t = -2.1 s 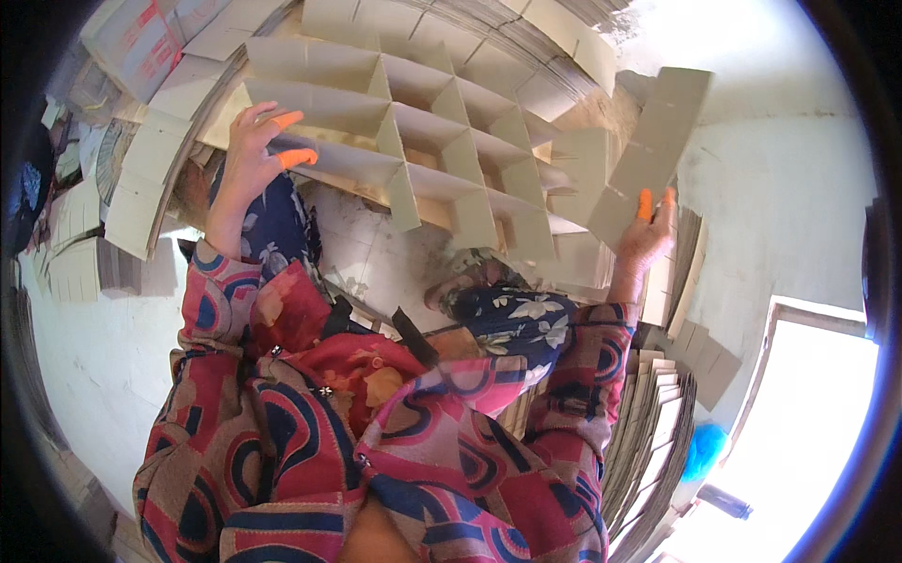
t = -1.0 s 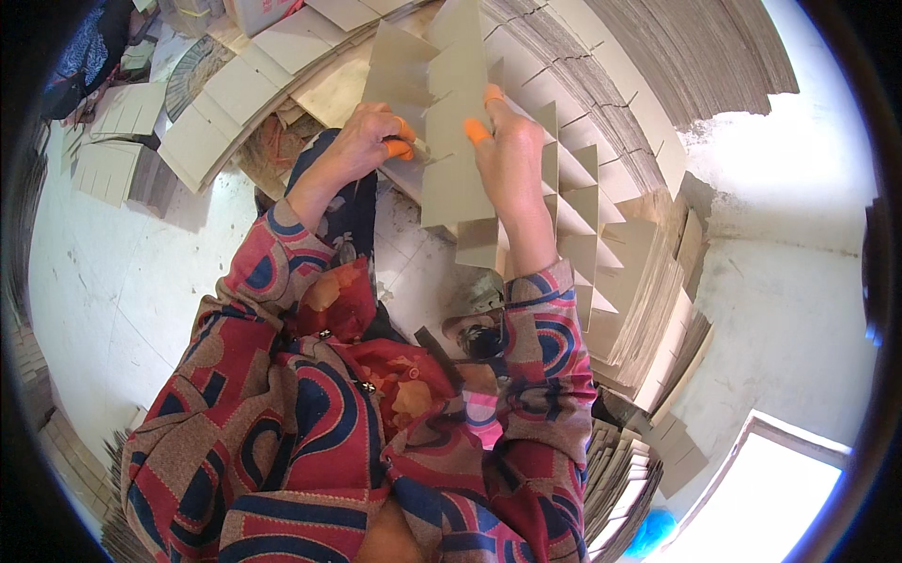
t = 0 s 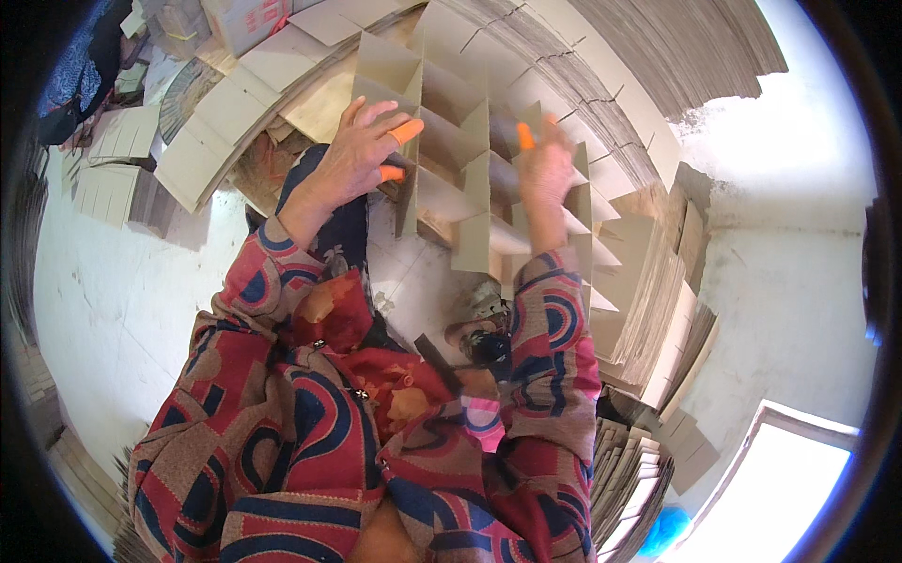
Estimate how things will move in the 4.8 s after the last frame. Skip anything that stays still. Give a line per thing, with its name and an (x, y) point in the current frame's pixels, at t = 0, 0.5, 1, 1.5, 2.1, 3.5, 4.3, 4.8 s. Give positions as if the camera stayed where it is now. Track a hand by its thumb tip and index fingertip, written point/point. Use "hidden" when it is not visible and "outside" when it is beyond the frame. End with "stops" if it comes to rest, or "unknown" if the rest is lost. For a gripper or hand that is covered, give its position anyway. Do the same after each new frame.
cardboard divider grid: (479, 155) (472, 182) outside (300, 14) (312, 27) hidden hidden hidden
short slotted cardboard strip: hidden (618, 287) (618, 287) (609, 284) (707, 278) (692, 239) (693, 232) (679, 221)
long slotted cardboard strip: hidden hidden hidden (596, 56) (596, 56) (570, 88) (548, 141) (528, 184)
left hand: (391, 165)/(418, 125) (428, 133)/(451, 135) (392, 1)/outside (270, 27)/(275, 7) (327, 60)/(301, 56) (598, 138)/(624, 140) (576, 196)/(604, 190) (595, 213)/(621, 177)
right hand: (523, 126)/(540, 125) (494, 211)/(497, 201) (643, 281)/(671, 275) (613, 313)/(634, 316) (672, 299)/(668, 305) (657, 262)/(663, 246) (650, 254)/(654, 242) (628, 248)/(631, 232)

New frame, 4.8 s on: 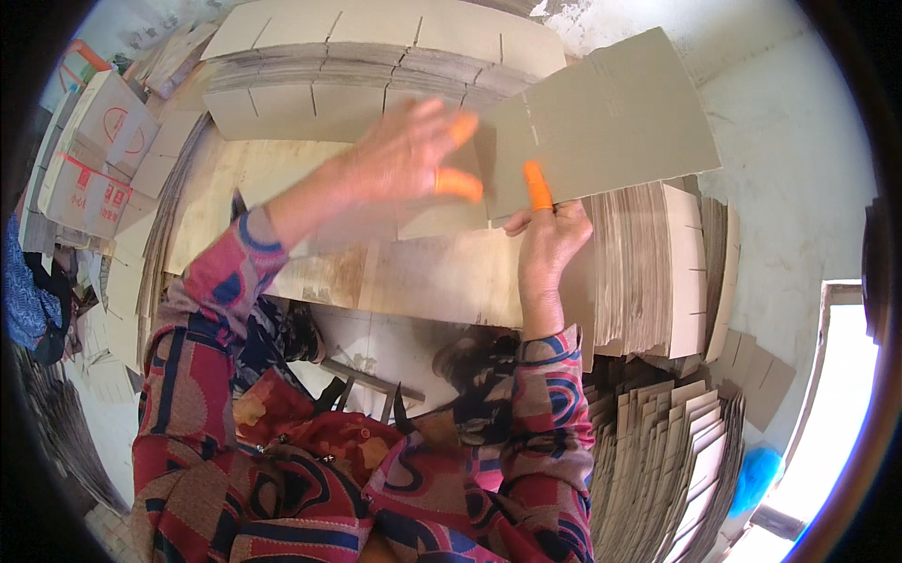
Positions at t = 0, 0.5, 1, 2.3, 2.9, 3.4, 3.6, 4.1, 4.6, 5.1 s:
short slotted cardboard strip: (592, 127) (580, 124) (588, 127) (565, 129) (554, 123) (549, 123) (544, 119) (497, 137) (438, 211) (426, 276)
long slotted cardboard strip: (359, 211) (378, 199) (378, 206) (381, 240) hidden hidden hidden (357, 283) (355, 290) (342, 283)
long slotted cardboard strip: (381, 25) (378, 36) (375, 77) (388, 193) (392, 186) (385, 193) (380, 194) (348, 228) (350, 238) (312, 246)
long slotted cardboard strip: hidden hidden hidden (380, 28) (377, 30) (357, 60) (349, 61) (307, 115) (325, 160) (301, 186)
left hand: (464, 190)/(471, 125) (422, 53)/(432, 46) (435, 105)/(472, 79) (463, 140)/(462, 87) (420, 49)/(436, 36) (423, 76)/(450, 46) (422, 79)/(447, 47) (407, 128)/(431, 101) (367, 149)/(370, 132) (370, 231)/(365, 149)
right hand: (541, 203)/(534, 180) (527, 192)/(523, 177) (531, 195)/(526, 178) (549, 202)/(545, 180) (531, 203)/(531, 184) (524, 204)/(531, 176) (524, 203)/(528, 184) (509, 197)/(514, 188) (465, 165)/(466, 162) (555, 217)/(581, 197)

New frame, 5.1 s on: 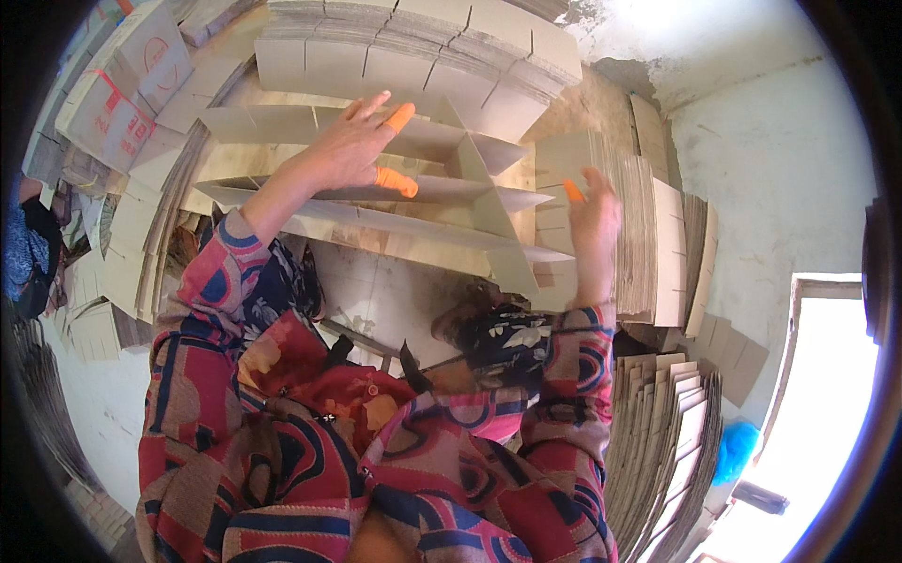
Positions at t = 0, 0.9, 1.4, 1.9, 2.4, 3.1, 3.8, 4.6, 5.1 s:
long slotted cardboard strip: (381, 225) (381, 225) (373, 230) (373, 222) (376, 223) (376, 223) (376, 223) (352, 221) (350, 218)
short slotted cardboard strip: (561, 204) (640, 164) (477, 166) (458, 163) (441, 162) (415, 188) stops
short slotted cardboard strip: hidden hidden hidden hidden (551, 206) (551, 206) (587, 203) (341, 151) (342, 151)
left hand: (406, 181)/(409, 109) (366, 169)/(368, 145) (367, 225)/(368, 212) (372, 221)/(370, 211) (370, 178)/(367, 159) (350, 115)/(356, 94) (311, 209)/(304, 168) (316, 215)/(315, 202) (319, 211)/(320, 202)
right hand: (563, 187)/(585, 173) (627, 217)/(651, 211) (505, 195)/(536, 145) (484, 186)/(502, 133) (468, 191)/(485, 143) (434, 199)/(436, 182) (598, 243)/(617, 239) (398, 190)/(418, 122) (397, 191)/(399, 127)

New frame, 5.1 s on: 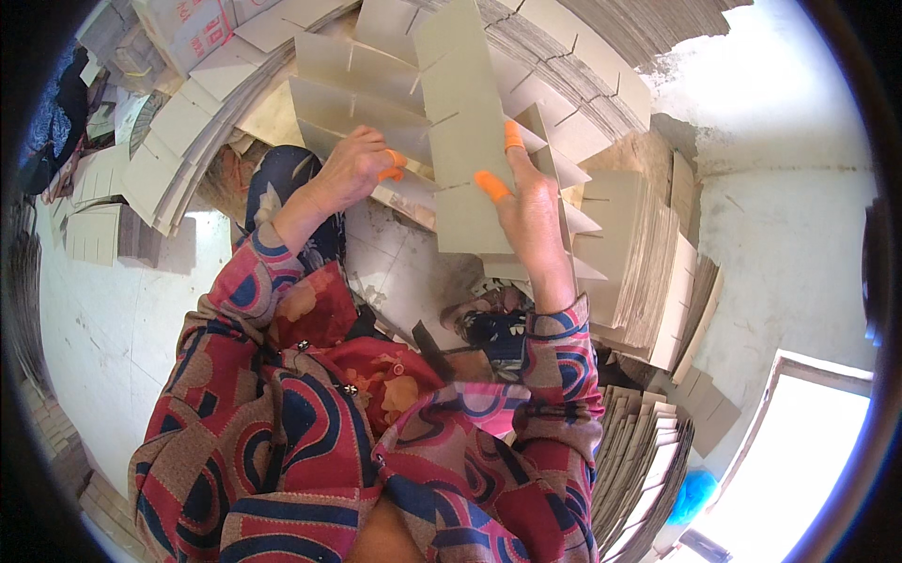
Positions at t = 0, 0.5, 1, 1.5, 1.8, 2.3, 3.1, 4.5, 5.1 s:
long slotted cardboard strip: (420, 190) (418, 188) (448, 200) (448, 200) (448, 200) (376, 164) (423, 182) (449, 190) hidden
long slotted cardboard strip: (416, 138) (416, 138) (416, 138) (416, 138) (416, 138) (416, 138) (416, 138) (458, 155) hidden
long slotted cardboard strip: (411, 87) (411, 87) (411, 87) (411, 87) (411, 87) (411, 87) (411, 87) (477, 126) hidden
short slotted cardboard strip: (465, 127) (441, 145) (431, 157) (431, 157) (431, 157) (431, 157) (431, 157) hidden hidden
short slotted cardboard strip: (613, 246) (613, 246) (613, 246) (613, 240) (702, 205) (385, 85) (347, 99) hidden hidden
cardboard divider grid: hidden hidden hidden hidden hidden hidden hidden (508, 173) (566, 169)
left hand: (395, 174)/(399, 165) (400, 172)/(403, 164) (401, 184)/(416, 145) (379, 170)/(388, 128) (350, 153)/(348, 114) (351, 150)/(352, 137) (357, 149)/(358, 136) (376, 144)/(419, 93) (374, 106)/(395, 92)
right hand: (491, 180)/(513, 125) (453, 182)/(461, 141) (606, 217)/(617, 209) (615, 279)/(631, 277) (654, 250)/(679, 249) (440, 140)/(472, 86) (394, 133)/(397, 105) (484, 144)/(522, 141) (498, 193)/(513, 170)

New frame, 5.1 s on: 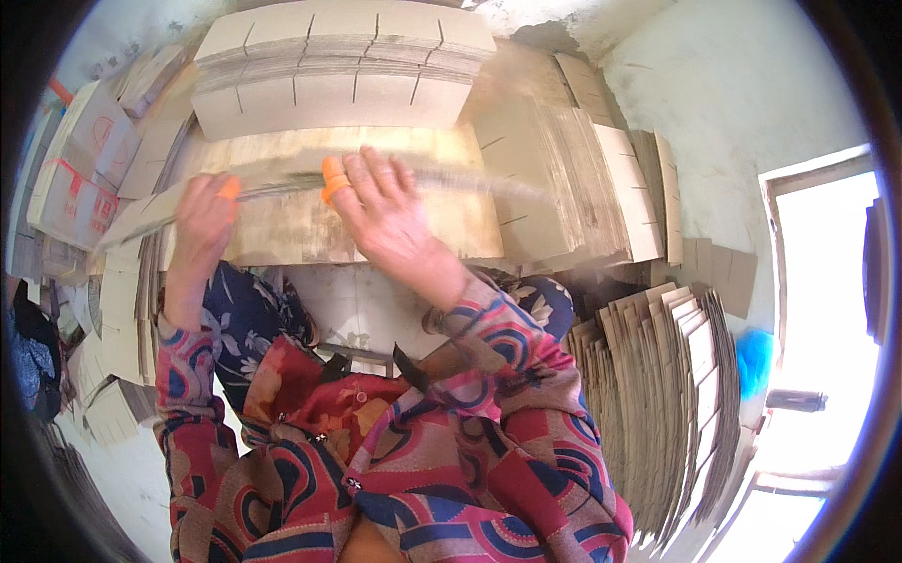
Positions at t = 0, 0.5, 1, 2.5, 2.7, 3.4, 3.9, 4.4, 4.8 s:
cardboard divider grid: (296, 186) (114, 223) (133, 230) (131, 215) stops
short slotted cardboard strip: (514, 183) (514, 183) (523, 171) (520, 80) (520, 80) (536, 75) (532, 73) (509, 76) (505, 75)
long slotted cardboard strip: (345, 21) (345, 21) (345, 21) (330, 30) (331, 25) (324, 101) (335, 156) (356, 168) (353, 171)
left hand: (226, 202)/(230, 182) (112, 273)/(97, 244) (148, 242)/(122, 237) (379, 41)/(375, 38) (386, 30)/(392, 23) (384, 100)/(405, 78) (403, 183)/(422, 156) (385, 50)/(385, 30) (375, 44)/(379, 38)
right hand: (352, 209)/(349, 182) (537, 206)/(563, 178) (556, 188)/(577, 191) (523, 128)/(514, 109) (520, 129)/(509, 111) (520, 128)/(513, 109) (506, 130)/(500, 110) (489, 141)/(480, 123) (484, 136)/(476, 127)

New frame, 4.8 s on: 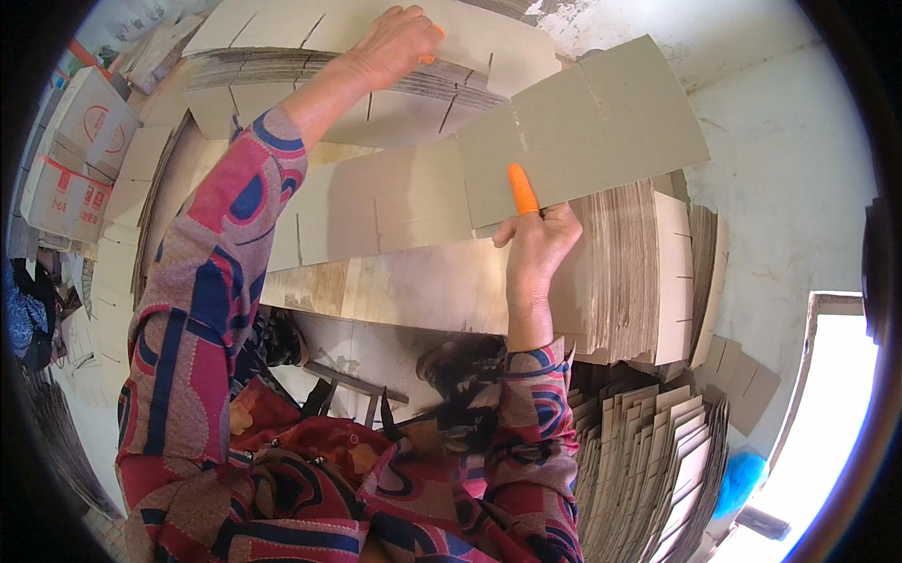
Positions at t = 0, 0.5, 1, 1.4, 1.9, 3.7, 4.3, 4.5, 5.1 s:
short slotted cardboard strip: (571, 134) (576, 130) (573, 125) (581, 126) (566, 126) (466, 233) (467, 247) (467, 247) hidden
long slotted cardboard strip: (364, 204) (368, 207) (371, 222) (382, 243) (364, 254) (345, 283) (345, 275) stops
long slotted cardboard strip: (366, 28) (358, 64) (352, 105) (361, 161) (353, 197) (333, 259) (327, 250) (297, 268) (297, 268)
long slotted cardboard strip: hidden hidden (369, 24) (369, 24) (369, 24) (329, 169) (310, 176) stops
short slotted cardboard strip: hidden hidden hidden hidden hidden (550, 236) (550, 236) (575, 230) (438, 212)
left hand: (414, 49)/(420, 43) (430, 90)/(460, 71) (425, 134)/(452, 111) (438, 187)/(451, 169) (466, 213)/(466, 161) (379, 182)/(380, 141) (293, 215)/(304, 206) (309, 235)/(310, 196) (294, 276)/(287, 263)
right hand: (526, 202)/(519, 188) (525, 209)/(520, 186) (547, 207)/(547, 185) (548, 204)/(549, 186) (537, 191)/(542, 186) (463, 199)/(466, 183) (570, 288)/(598, 265) (594, 277)/(612, 271) (509, 305)/(542, 255)

